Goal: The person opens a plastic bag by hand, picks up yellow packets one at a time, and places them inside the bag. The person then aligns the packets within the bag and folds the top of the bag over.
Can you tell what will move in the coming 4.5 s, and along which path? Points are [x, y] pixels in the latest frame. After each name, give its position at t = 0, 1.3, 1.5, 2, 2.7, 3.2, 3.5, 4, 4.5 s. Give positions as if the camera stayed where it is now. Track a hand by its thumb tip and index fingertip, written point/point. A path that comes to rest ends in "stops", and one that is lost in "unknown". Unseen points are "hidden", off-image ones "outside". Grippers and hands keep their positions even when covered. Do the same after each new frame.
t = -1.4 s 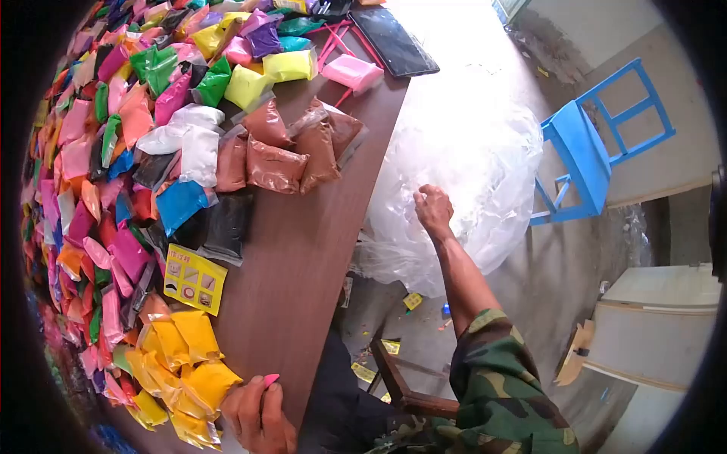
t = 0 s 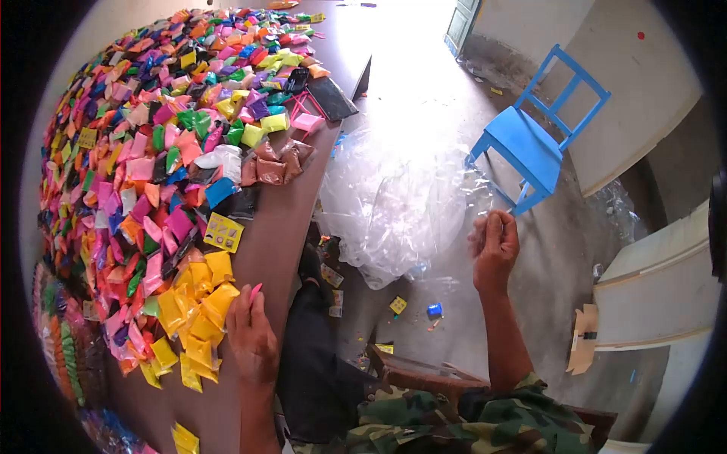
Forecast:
pink plastic knife: [256, 292] [248, 307] stops
clear plastic bag: [475, 207] [356, 407] [382, 399] [423, 425] [370, 351] [350, 365] [349, 385] [352, 382] [359, 374]
clear plastic bag: [477, 204] [400, 383] [421, 372] [440, 391] [385, 338] [390, 352] [405, 371] [391, 370] [380, 365]
left hand: [261, 315]/[258, 296] [305, 420]/[303, 421] [342, 437]/[326, 438] [393, 437]/[394, 427] [328, 410]/[328, 407] [301, 408]/[300, 401] [308, 405]/[298, 393] [332, 409]/[315, 376] [362, 410]/[339, 400]
right hand: [495, 216]/[488, 216] [489, 328]/[477, 325] [493, 316]/[482, 311] [457, 316]/[443, 306] [440, 349]/[437, 334] [455, 336]/[451, 321] [461, 341]/[454, 317] [382, 404]/[405, 355] [396, 390]/[400, 366]

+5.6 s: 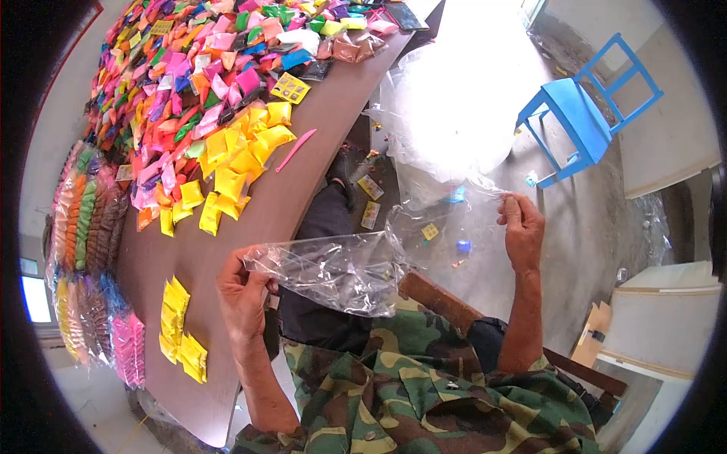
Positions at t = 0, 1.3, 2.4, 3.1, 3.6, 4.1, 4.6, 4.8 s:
clear plastic bag: [329, 272] [290, 249] [320, 246] [320, 241] [302, 227] [276, 279] [257, 325] [250, 316]
clear plastic bag: [443, 233] [445, 239] [482, 119] [464, 122] hidden hidden hidden hidden
left hand: [266, 262]/[263, 252] [197, 261]/[195, 254] [246, 243]/[240, 243] [249, 244]/[246, 247] [247, 234]/[247, 234] [222, 322]/[207, 307] [230, 376]/[228, 360] [219, 362]/[229, 351]
right hand: [509, 199]/[501, 196] [473, 200]/[471, 194] [505, 131]/[499, 129] [456, 144]/[460, 138] [410, 151]/[411, 142] [365, 242]/[369, 218] [337, 264]/[328, 235] [311, 259]/[301, 239]

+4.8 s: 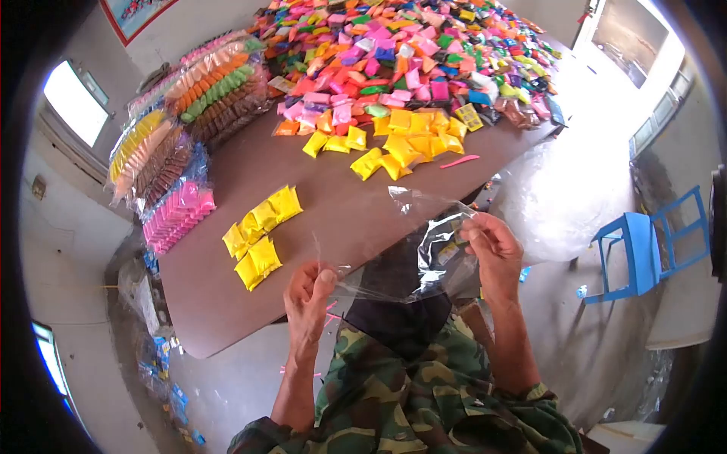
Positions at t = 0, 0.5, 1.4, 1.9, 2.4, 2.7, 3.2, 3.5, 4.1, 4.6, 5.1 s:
clear plastic bag: [392, 247] [380, 256] [377, 248] [370, 246] [373, 239] [373, 245] [377, 239] [373, 252] [376, 271] [363, 258] [367, 268]
left hand: [323, 271]/[329, 270] [305, 270]/[305, 272] [306, 273]/[300, 267] [380, 275]/[376, 272] [381, 276]/[373, 272] [370, 276]/[359, 274] [398, 288]/[388, 263] [402, 275]/[403, 268] [403, 257]/[404, 251] [395, 234]/[398, 237] [398, 230]/[395, 233]
right hand: [471, 230]/[471, 214] [462, 206]/[459, 196] [451, 215]/[447, 209] [447, 215]/[443, 205] [429, 236]/[430, 218] [439, 240]/[438, 228] [440, 239]/[432, 226] [434, 251]/[425, 232] [423, 249]/[424, 241] [425, 247]/[425, 225] [421, 240]/[417, 232]

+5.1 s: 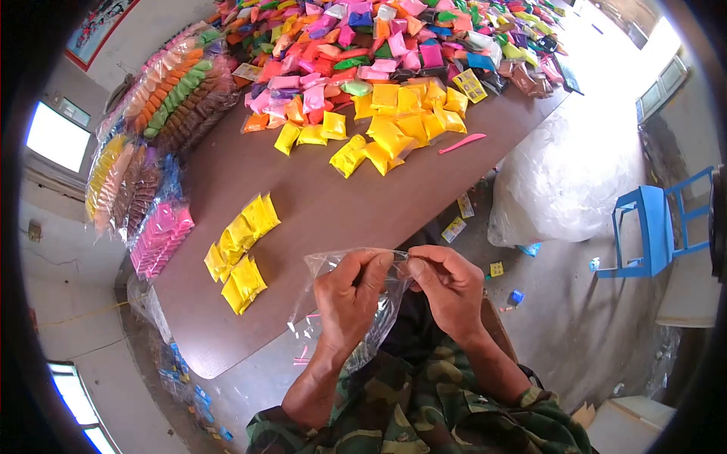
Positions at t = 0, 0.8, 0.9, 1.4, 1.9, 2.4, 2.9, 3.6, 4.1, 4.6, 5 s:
clear plastic bag: [352, 304] [350, 296] [347, 297] [369, 317] [373, 320] [387, 284] [378, 262] [399, 253] [398, 250] [399, 226] [417, 225]
left hand: [386, 257]/[384, 257] [379, 252]/[377, 251] [379, 250]/[378, 251] [378, 264]/[375, 244] [394, 258]/[391, 255] [384, 227]/[375, 208] [399, 313]/[396, 305] [397, 344]/[392, 318] [378, 335]/[375, 309] [394, 306]/[391, 286] [392, 317]/[389, 291]
right hand: [417, 264]/[412, 251] [422, 249]/[418, 242] [411, 258]/[410, 248] [412, 258]/[406, 251] [416, 265]/[416, 248] [440, 243]/[430, 243] [444, 223]/[432, 225] [480, 191]/[470, 193] [481, 179]/[470, 181] [435, 245]/[407, 239] [454, 232]/[429, 224]

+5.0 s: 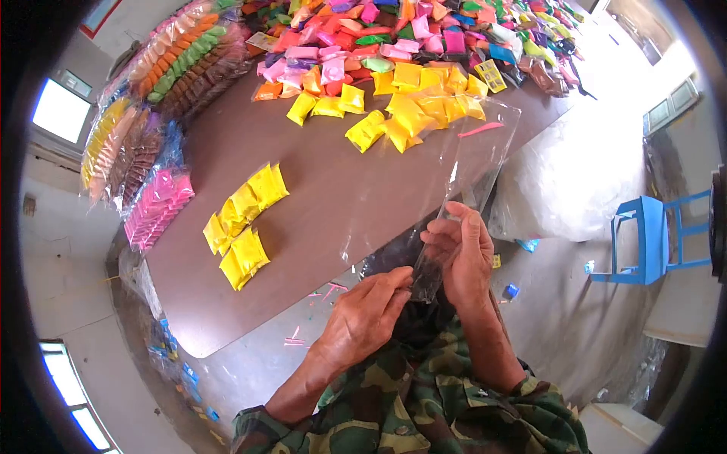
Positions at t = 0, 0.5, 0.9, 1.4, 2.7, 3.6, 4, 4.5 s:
clear plastic bag: [437, 204] [372, 193] [345, 173] [359, 175] [446, 153] [384, 175] [353, 188] [376, 150]
pair of yellow packets: [268, 185] [268, 185] [268, 185] [268, 185] [268, 185] [260, 177] [249, 185] [258, 185]
small cluster of yellow packets: [236, 238] [236, 238] [236, 238] [236, 238] [235, 220] [209, 200] [195, 203] [206, 208]
left hand: [406, 298]/[405, 270] [370, 279]/[371, 251] [334, 270]/[338, 235] [335, 270]/[348, 238] [278, 235]/[236, 196] [271, 186]/[253, 162] [253, 203]/[238, 173] [263, 202]/[255, 164]
right hand: [473, 215]/[447, 206] [437, 172]/[412, 172] [407, 160]/[421, 147] [415, 116]/[439, 73] [523, 181]/[526, 166] [493, 202]/[496, 179] [453, 197]/[455, 179] [467, 201]/[468, 190]

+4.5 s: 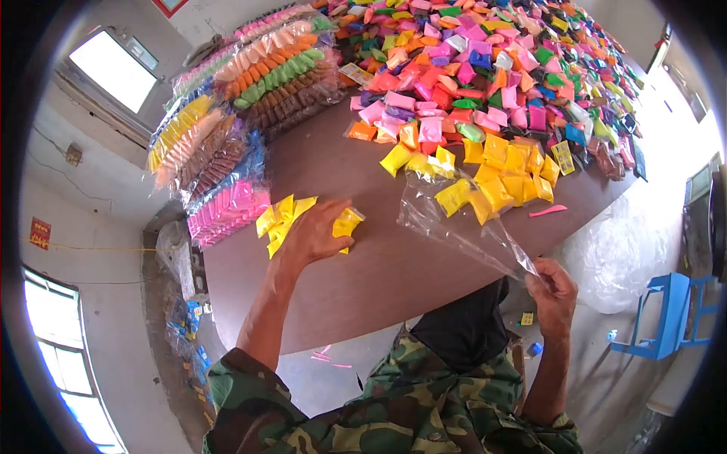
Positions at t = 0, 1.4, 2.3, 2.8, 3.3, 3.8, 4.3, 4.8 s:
clear plastic bag: [463, 221] [380, 220] [377, 249] [373, 239] [365, 257] [374, 254] [375, 255] [369, 251]
pair of yellow packets: [346, 225] [400, 247] [409, 281] [408, 280] [412, 289] [408, 284] [414, 288] [404, 286]
left hand: [349, 242]/[346, 204] [412, 237]/[394, 249] [416, 287]/[404, 272] [415, 282]/[406, 264] [417, 291]/[408, 274] [412, 285]/[396, 278] [418, 291]/[406, 280] [408, 283]/[394, 281]
right hand: [528, 280]/[531, 271] [438, 282]/[444, 253] [437, 279]/[437, 270] [434, 288]/[438, 273] [428, 291]/[432, 273] [437, 308]/[440, 270] [429, 305]/[433, 274] [430, 301]/[437, 278]

